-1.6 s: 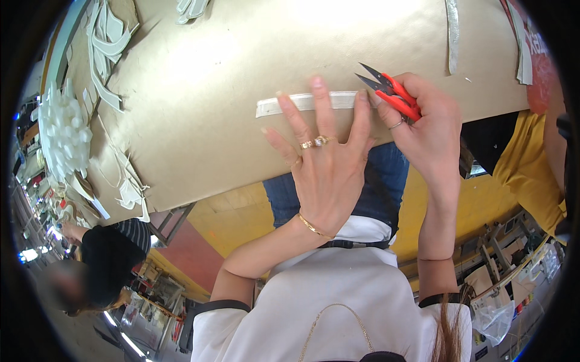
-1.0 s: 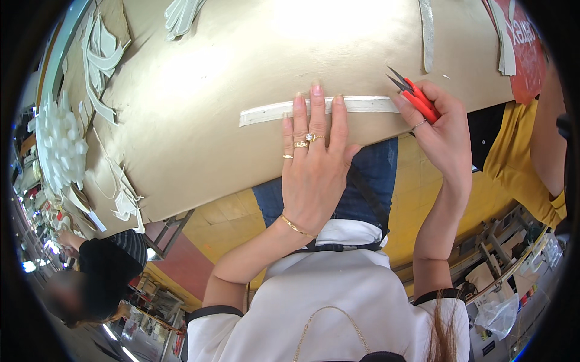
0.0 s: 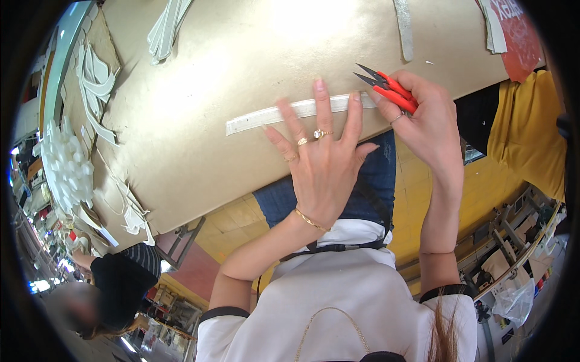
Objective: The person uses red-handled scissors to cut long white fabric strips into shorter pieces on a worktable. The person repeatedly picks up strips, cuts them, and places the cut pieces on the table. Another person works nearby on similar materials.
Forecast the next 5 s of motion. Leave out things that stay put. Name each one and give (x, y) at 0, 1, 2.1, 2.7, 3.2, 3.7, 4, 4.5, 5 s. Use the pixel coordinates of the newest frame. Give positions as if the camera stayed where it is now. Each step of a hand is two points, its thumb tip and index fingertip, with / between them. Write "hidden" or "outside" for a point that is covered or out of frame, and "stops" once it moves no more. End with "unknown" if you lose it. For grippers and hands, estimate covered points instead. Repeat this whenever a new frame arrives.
red-handled thread snips: (387, 89) (343, 122) (357, 111) (355, 112) (357, 134) (343, 164) (342, 163) (337, 165) (376, 163)
white fabric strip: (308, 107) (258, 143) (256, 143) (256, 143) (256, 143) (256, 143) (256, 143) (253, 142) (255, 156)
left hand: (366, 143)/(351, 96) (326, 171)/(298, 124) (340, 175)/(322, 127) (343, 177)/(322, 127) (310, 155)/(319, 123) (298, 149)/(316, 122) (299, 149)/(316, 122) (300, 140)/(323, 117) (318, 128)/(316, 117)
right hand: (378, 96)/(389, 92) (330, 131)/(342, 122) (346, 118)/(360, 116) (345, 119)/(358, 113) (347, 138)/(347, 121) (351, 154)/(337, 128) (353, 152)/(336, 128) (348, 163)/(331, 126) (367, 165)/(372, 142)

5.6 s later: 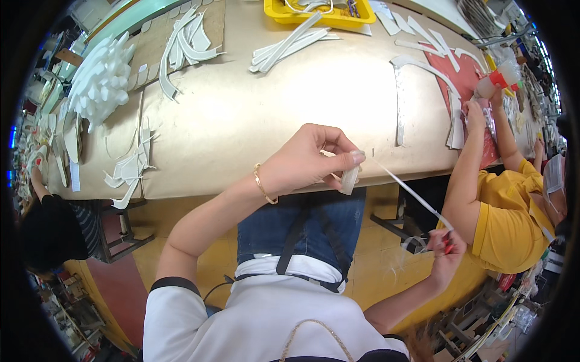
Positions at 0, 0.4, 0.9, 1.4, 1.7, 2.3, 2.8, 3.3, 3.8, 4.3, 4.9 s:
red-handled thread snips: (447, 241) (410, 156) (374, 213) (387, 239) (377, 271) (380, 258) (384, 240) (380, 146) (428, 210) (337, 107) (314, 118)
white fabric strip: (351, 176) (305, 140) (307, 140) (307, 140) (307, 140) (307, 140) (307, 140) (305, 140) (320, 143) (320, 140) (307, 136)
thin white tape: (403, 186) (337, 131) (350, 154) (348, 158) (361, 147) (361, 80) (313, 114) (313, 114) (347, 150) (311, 119) (288, 110)
left hand: (359, 156)/(353, 161) (278, 104)/(270, 96) (348, 165)/(361, 155) (346, 152)/(352, 150) (342, 135)/(351, 134) (352, 80)/(354, 77) (306, 138)/(312, 117) (272, 140)/(274, 117) (306, 165)/(300, 131) (286, 148)/(284, 122) (285, 152)/(285, 124)
right hand: (433, 233)/(430, 232) (398, 158)/(410, 145) (370, 209)/(370, 205) (382, 230)/(380, 231) (375, 262)/(371, 268) (359, 292)/(357, 295) (379, 235)/(381, 234) (365, 155)/(375, 127) (412, 209)/(425, 205) (323, 111)/(331, 111) (300, 118)/(312, 127)

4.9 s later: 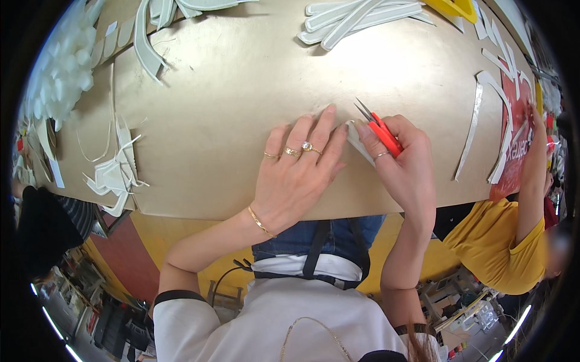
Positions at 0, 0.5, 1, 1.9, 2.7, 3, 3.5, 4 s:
red-handled thread snips: (380, 130) (379, 138) (376, 134) (412, 178) (419, 183) (416, 191) (412, 189) (408, 187)
white fabric strip: (366, 152) (362, 150) (362, 148) (376, 159) (382, 165) (378, 165) (375, 163) (373, 162)
thin white tape: (357, 124) hidden hidden (386, 159) (389, 162) (385, 162) stops
left hand: (330, 161)/(338, 128) (328, 161)/(339, 128) (327, 160)/(337, 128) (326, 155)/(339, 123) (319, 161)/(348, 123) (316, 164)/(348, 125) (319, 161)/(363, 142) (333, 171)/(371, 154)
right hand: (362, 127)/(374, 139) (366, 137)/(380, 152) (367, 139)/(377, 149) (401, 172)/(409, 178) (405, 178)/(415, 195) (405, 188)/(412, 198) (404, 189)/(412, 198) (401, 191)/(407, 193)

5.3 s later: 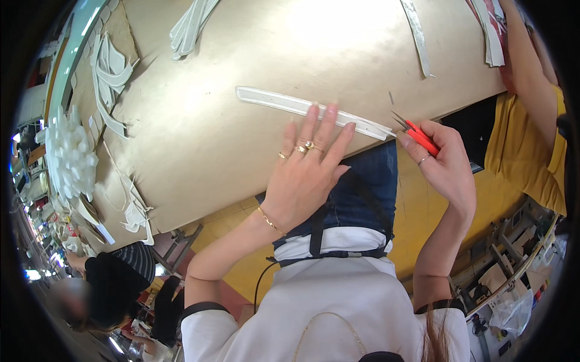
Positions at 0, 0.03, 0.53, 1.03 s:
left hand: (336, 165)/(353, 125) (337, 166)/(353, 125) (352, 173)/(349, 121) (358, 170)/(339, 108)

